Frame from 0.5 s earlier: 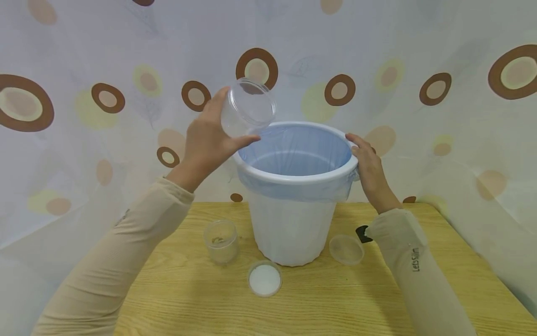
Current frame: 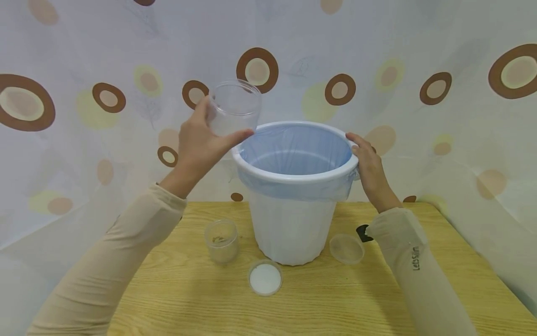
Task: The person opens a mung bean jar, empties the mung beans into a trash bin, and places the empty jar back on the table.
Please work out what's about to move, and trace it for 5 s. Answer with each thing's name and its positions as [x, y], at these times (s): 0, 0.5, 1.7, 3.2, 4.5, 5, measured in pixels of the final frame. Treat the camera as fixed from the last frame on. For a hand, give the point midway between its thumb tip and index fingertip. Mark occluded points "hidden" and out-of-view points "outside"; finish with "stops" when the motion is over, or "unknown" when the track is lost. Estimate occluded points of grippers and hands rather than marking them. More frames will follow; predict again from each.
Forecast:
large clear empty plastic jar: [233, 113] [228, 126] [264, 231] [317, 277] [322, 277] [322, 278]
left hand: [244, 119] [239, 128] [272, 230] [320, 268] [321, 270] [306, 265]

